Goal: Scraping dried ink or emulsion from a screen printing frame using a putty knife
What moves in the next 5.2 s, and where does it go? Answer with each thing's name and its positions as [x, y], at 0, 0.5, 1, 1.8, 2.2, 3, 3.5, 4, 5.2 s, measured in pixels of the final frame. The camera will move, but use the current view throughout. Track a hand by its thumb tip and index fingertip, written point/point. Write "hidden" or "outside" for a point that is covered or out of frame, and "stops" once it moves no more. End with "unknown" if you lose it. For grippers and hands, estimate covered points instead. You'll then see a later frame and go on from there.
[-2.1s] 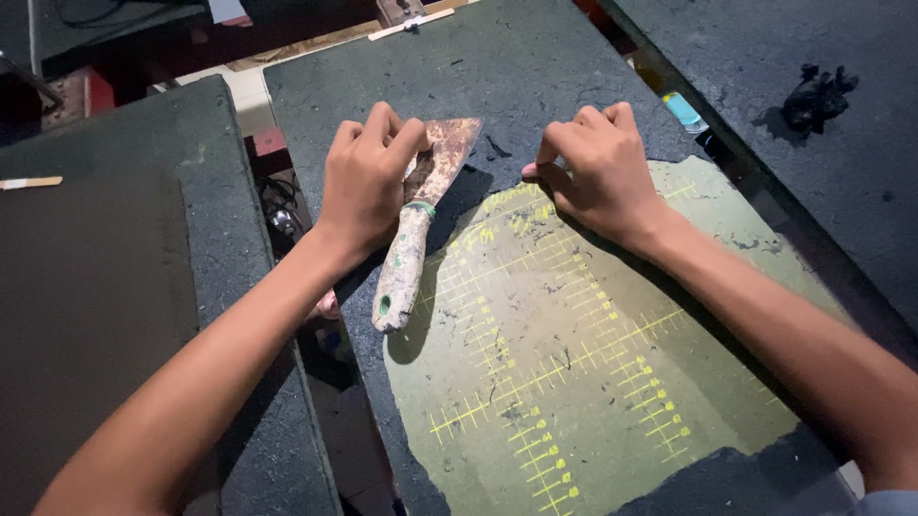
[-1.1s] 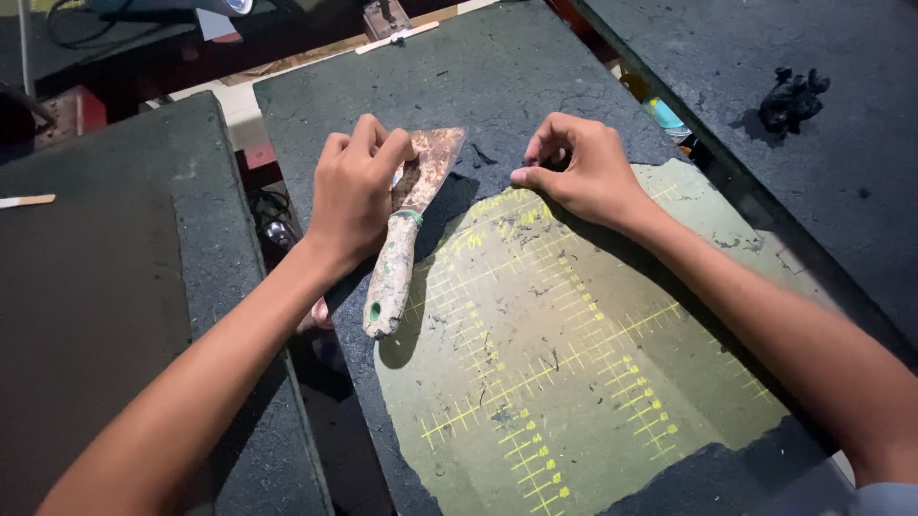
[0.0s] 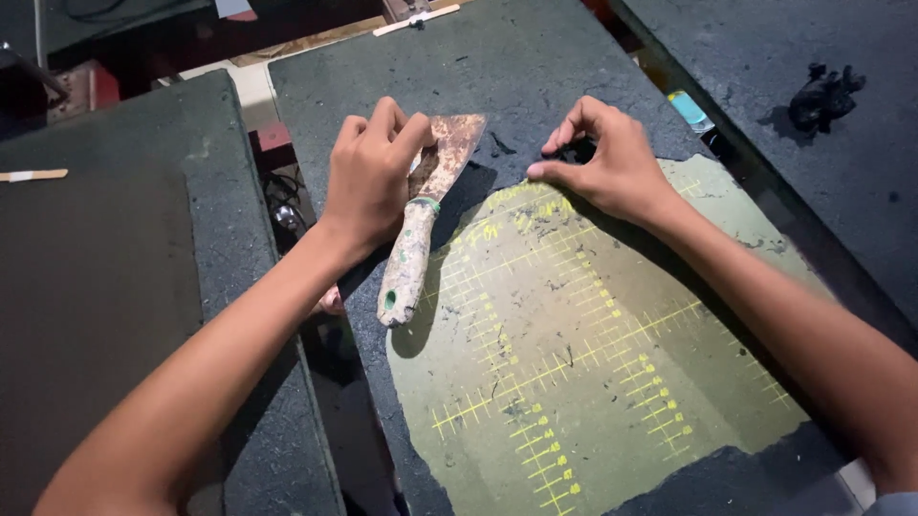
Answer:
left hand: [408, 131]/[420, 146] [391, 130]/[419, 140] [393, 127]/[418, 141] [395, 133]/[419, 141] [400, 135]/[421, 144] [415, 137]/[422, 145] [404, 133]/[417, 145] [426, 140]/[420, 145] [422, 140]/[418, 148]
right hand: [532, 173]/[563, 147] [588, 131]/[592, 139] [554, 136]/[547, 145] [624, 159]/[626, 138] [590, 147]/[597, 145] [614, 119]/[612, 137] [593, 146]/[609, 138] [608, 130]/[603, 127] [490, 174]/[479, 143]

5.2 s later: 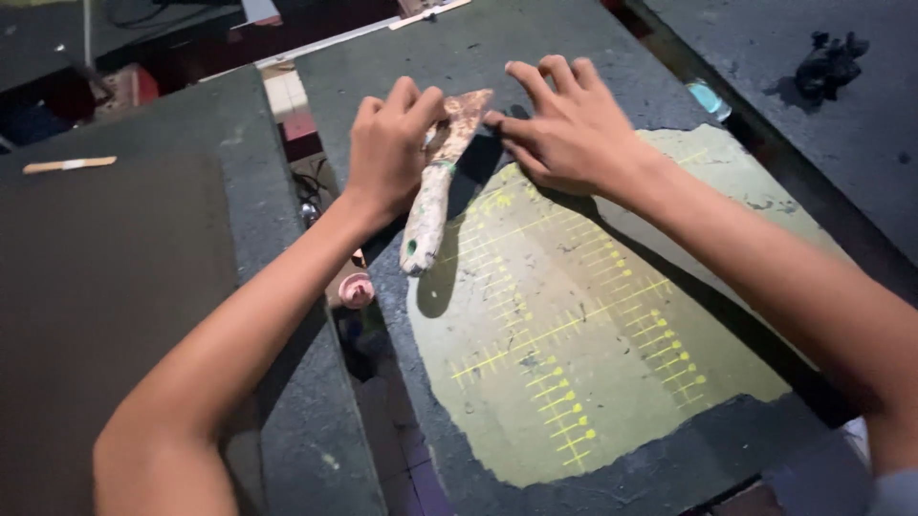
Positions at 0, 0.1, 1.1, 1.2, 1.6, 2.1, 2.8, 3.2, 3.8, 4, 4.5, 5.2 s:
putty knife with rusty blade and white handle: [439, 168] [439, 165] [425, 145] [429, 147] [594, 242] [616, 191] [617, 144] [634, 109] [645, 102] [729, 61] [706, 154] [638, 167]
left hand: [441, 113]/[438, 119] [425, 109]/[439, 118] [435, 138]/[435, 121] [436, 144]/[439, 119] [548, 178]/[565, 181] [565, 163]/[582, 157] [580, 149]/[589, 129] [589, 114]/[599, 115] [579, 150]/[593, 98] [592, 137]/[606, 81] [588, 122]/[598, 84] [595, 117]/[584, 91]
right hand: [506, 144]/[494, 117] [510, 158]/[500, 94] [487, 210]/[502, 151] [512, 211]/[517, 114] [603, 208]/[590, 178] [619, 163]/[616, 163] [617, 143]/[622, 140] [642, 129]/[632, 137] [631, 116]/[617, 109] [656, 83]/[658, 97] [670, 146]/[671, 140] [641, 148]/[632, 148]

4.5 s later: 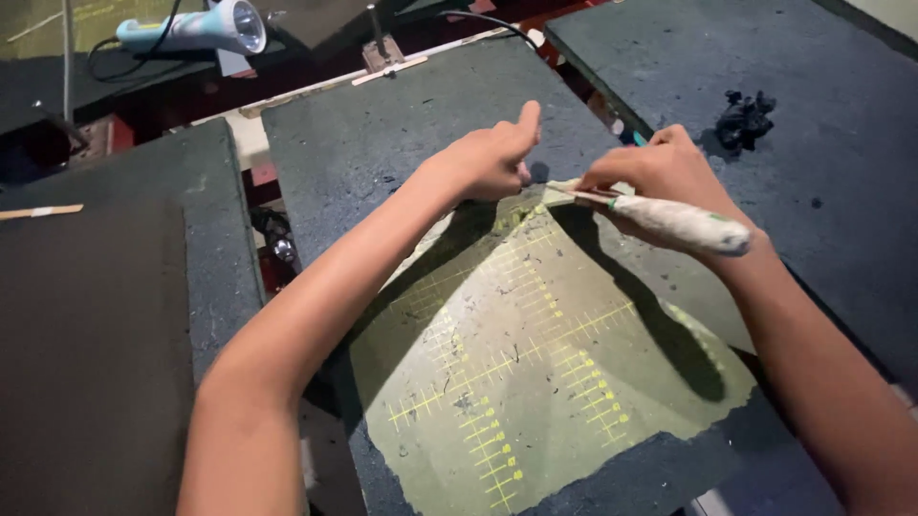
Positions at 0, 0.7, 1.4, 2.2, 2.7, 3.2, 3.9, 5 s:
putty knife with rusty blade and white handle: [621, 206] [570, 215] [587, 213] [654, 172] [703, 130] [726, 124] [726, 125] [727, 137]
left hand: [524, 174]/[529, 140] [529, 169]/[521, 145] [536, 167]/[519, 160] [370, 161]/[378, 136] [401, 188]/[374, 183] [385, 176]/[385, 169] stops
right hand: [591, 198]/[591, 193] [571, 198]/[563, 198] [573, 194]/[563, 196] [601, 191]/[593, 173] [661, 120]/[641, 115] [660, 137]/[663, 126] [652, 142]/[672, 130] [660, 140]/[680, 139]

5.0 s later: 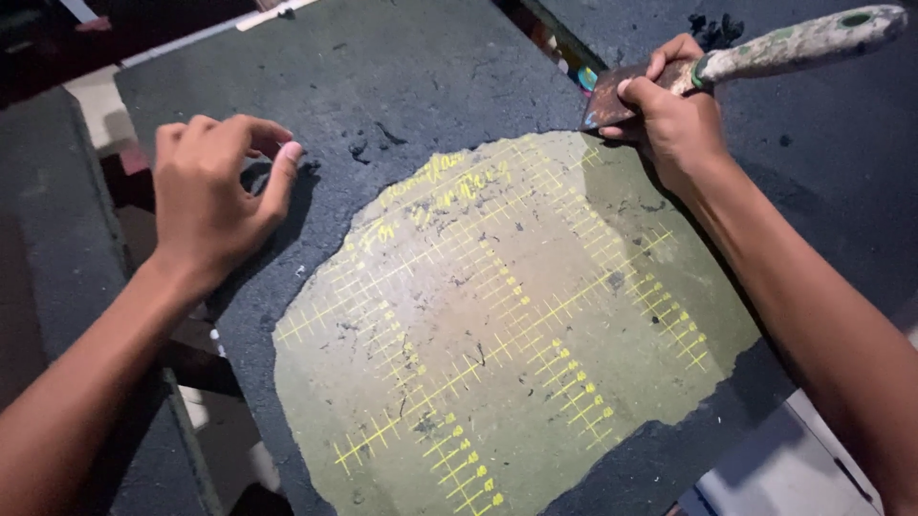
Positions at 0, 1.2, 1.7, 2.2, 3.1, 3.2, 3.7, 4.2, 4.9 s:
putty knife with rusty blade and white handle: [701, 72] [688, 71] [683, 67] [703, 46] [637, 154] [632, 141] [660, 111] [615, 148] [607, 162]
right hand: [623, 80]/[647, 77] [620, 74]/[642, 63] [614, 73]/[633, 71] [631, 40]/outside [600, 150]/[584, 131] [599, 144]/[579, 130] [599, 119]/[611, 128] [595, 142]/[576, 133] [581, 145]/[569, 152]

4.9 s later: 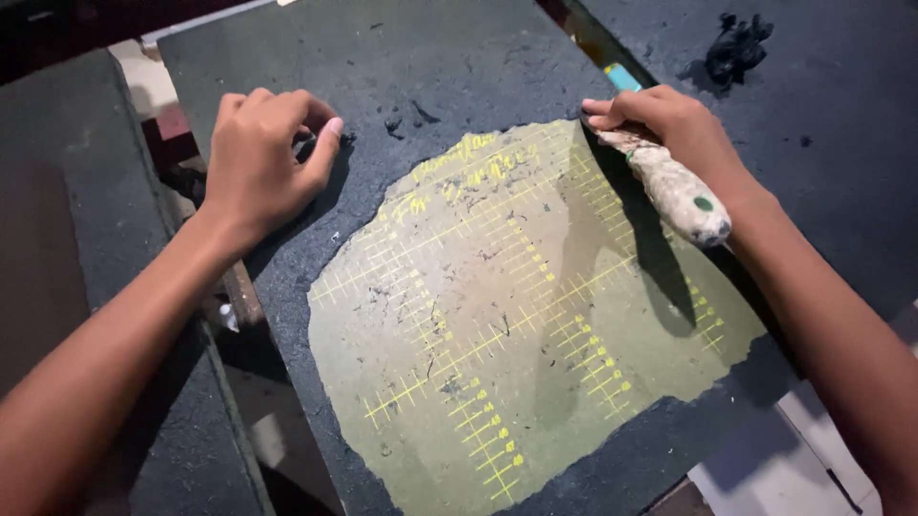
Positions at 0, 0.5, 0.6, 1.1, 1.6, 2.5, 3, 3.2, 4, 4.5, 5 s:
putty knife with rusty blade and white handle: [637, 151] [637, 142] [634, 147] [657, 123] [640, 115] [640, 106] [660, 118] [659, 136] [660, 131] [667, 153] [636, 154]
left hand: [337, 129]/[328, 132] [334, 126]/[326, 130] [340, 132]/[329, 133] [337, 127]/[327, 133] [338, 130]/[329, 127] [339, 134]/[324, 122] [313, 137]/[321, 114] [318, 135]/[321, 111] [320, 132]/[324, 100] [336, 139]/[346, 110] [354, 153]/[362, 129]
right hand: [612, 133]/[600, 139] [598, 135]/[586, 127] [610, 140]/[584, 127] [604, 123]/[592, 119] [601, 110]/[598, 114] [602, 113]/[591, 114] [620, 99]/[618, 88] [610, 119]/[609, 94] [617, 98]/[618, 81] [625, 131]/[622, 123] [617, 138]/[614, 130]

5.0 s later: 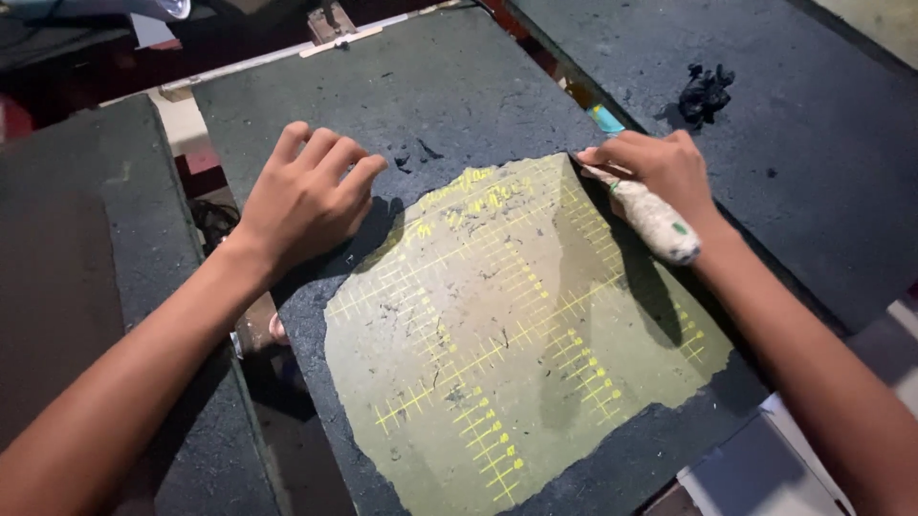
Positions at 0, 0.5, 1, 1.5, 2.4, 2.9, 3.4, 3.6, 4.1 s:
putty knife with rusty blade and white handle: [618, 186] [635, 178] [620, 164] [642, 163] [673, 153] [659, 152] [663, 170] [671, 153] [656, 174]
left hand: [367, 186]/[376, 165] [364, 186]/[368, 166] [346, 173]/[352, 155] [354, 165]/[345, 163] [358, 159]/[344, 164] stops
right hand: [600, 172]/[598, 166] [597, 170]/[595, 164] [590, 157]/[584, 151] [610, 158]/[607, 146] [622, 164]/[614, 153] [618, 157]/[615, 151] [631, 166]/[620, 151] [628, 158]/[623, 147] [629, 170]/[636, 165]

